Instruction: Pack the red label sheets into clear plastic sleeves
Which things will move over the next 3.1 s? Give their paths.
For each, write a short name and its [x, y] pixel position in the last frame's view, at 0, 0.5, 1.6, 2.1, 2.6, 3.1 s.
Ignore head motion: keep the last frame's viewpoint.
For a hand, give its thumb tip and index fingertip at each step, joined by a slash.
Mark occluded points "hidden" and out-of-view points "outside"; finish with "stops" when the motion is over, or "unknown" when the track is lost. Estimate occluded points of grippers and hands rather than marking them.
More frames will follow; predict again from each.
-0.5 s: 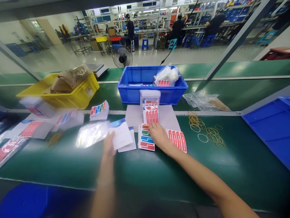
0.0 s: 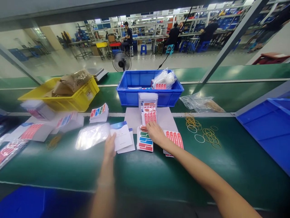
white card with blue header: [121, 136] [141, 157] [140, 151] [141, 150] [150, 156] [159, 164]
multicolor label sheet: [146, 138] [144, 145] [142, 142] [142, 142] [151, 144] hidden
red label sheet: [174, 140] [174, 140] [174, 140] [174, 142] [153, 150] [159, 163]
left hand: [116, 133]/[117, 130] [139, 143]/[142, 139] [140, 142]/[140, 137] [140, 142]/[141, 137] [143, 143]/[149, 143] [151, 167]/[155, 167]
right hand: [150, 129]/[148, 129] [147, 131]/[146, 130] [182, 148]/[180, 151] [177, 151]/[178, 155] [164, 167]/[159, 163] [161, 165]/[162, 145]

